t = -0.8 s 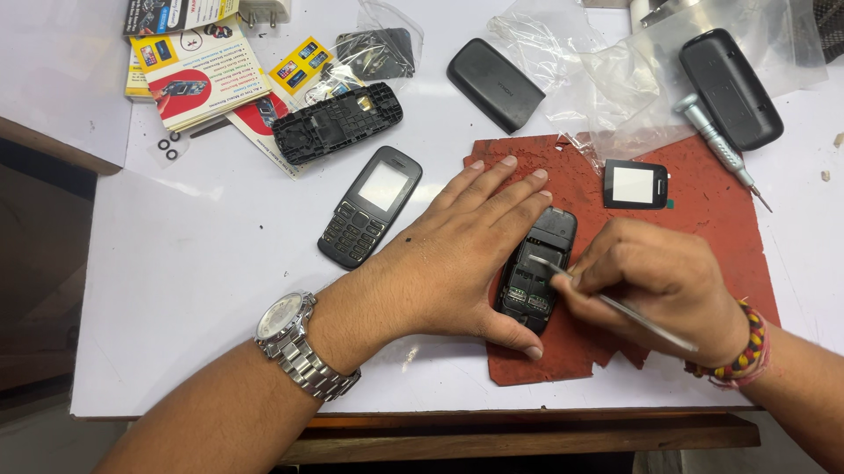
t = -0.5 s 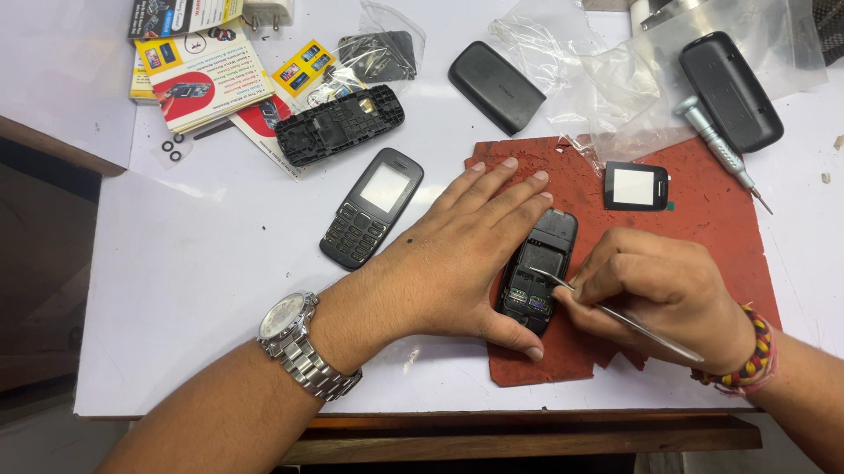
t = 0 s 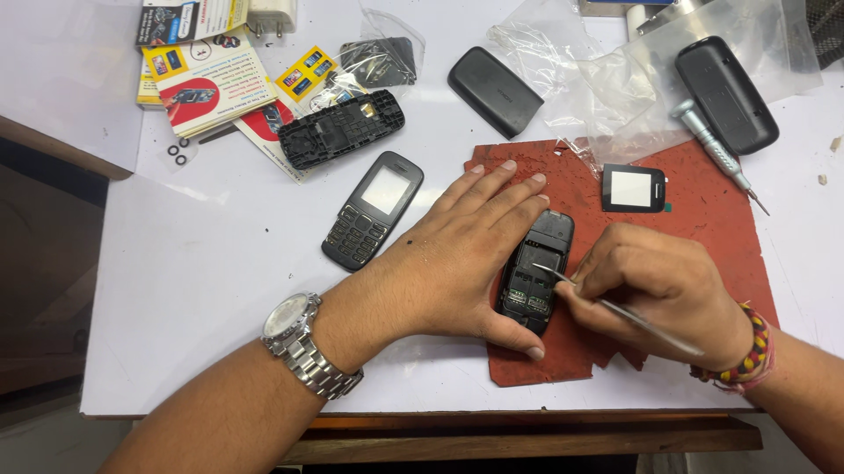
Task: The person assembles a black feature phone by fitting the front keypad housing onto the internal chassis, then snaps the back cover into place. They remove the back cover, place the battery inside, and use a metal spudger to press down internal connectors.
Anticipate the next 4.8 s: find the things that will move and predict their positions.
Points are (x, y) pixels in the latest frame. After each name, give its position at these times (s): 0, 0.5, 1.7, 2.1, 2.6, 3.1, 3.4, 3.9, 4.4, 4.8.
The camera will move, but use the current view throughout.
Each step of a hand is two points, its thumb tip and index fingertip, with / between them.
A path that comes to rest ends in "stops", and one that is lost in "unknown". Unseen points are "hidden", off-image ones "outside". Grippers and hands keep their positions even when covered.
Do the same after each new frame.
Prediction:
black feature phone with open back: (535, 273) (521, 273) (526, 250) stops
curved metal tweezers: (617, 309) (647, 264) (624, 290) (623, 297) (624, 293) (619, 279) (608, 286) (604, 275) (606, 267) (609, 281)
left hand: (537, 361)/(535, 198) (512, 333)/(541, 198) (521, 302)/(513, 226) stops
right hand: (569, 294)/(597, 295) (600, 269)/(612, 263) (580, 287)/(612, 285) (583, 295)/(614, 292) (585, 297)/(611, 290) (582, 290)/(612, 285) (571, 296)/(602, 290) (571, 285)/(600, 281) (571, 275)/(601, 271) (573, 288)/(604, 283)

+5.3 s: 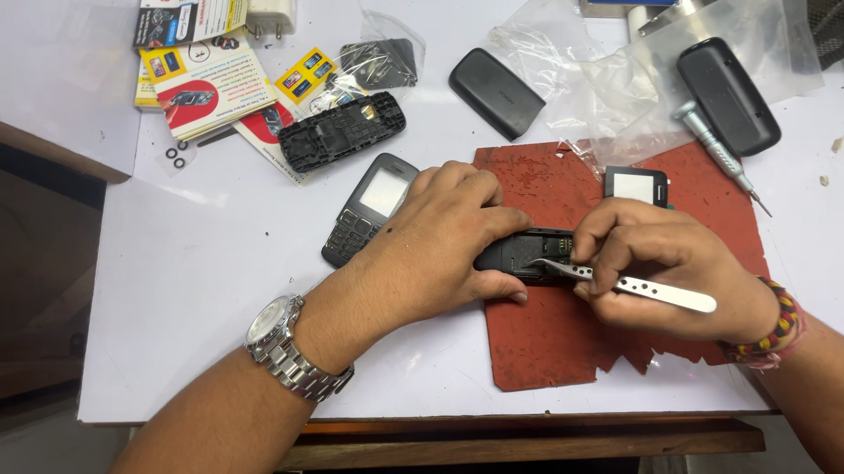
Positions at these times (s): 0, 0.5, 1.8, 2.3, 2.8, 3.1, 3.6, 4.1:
curved metal tweezers: (625, 283) (618, 302) (608, 290) (614, 295) (614, 303) (614, 284) (616, 277) (614, 290)
right hand: (594, 302)/(609, 295) (583, 306)/(604, 299) (574, 299)/(602, 294) stops

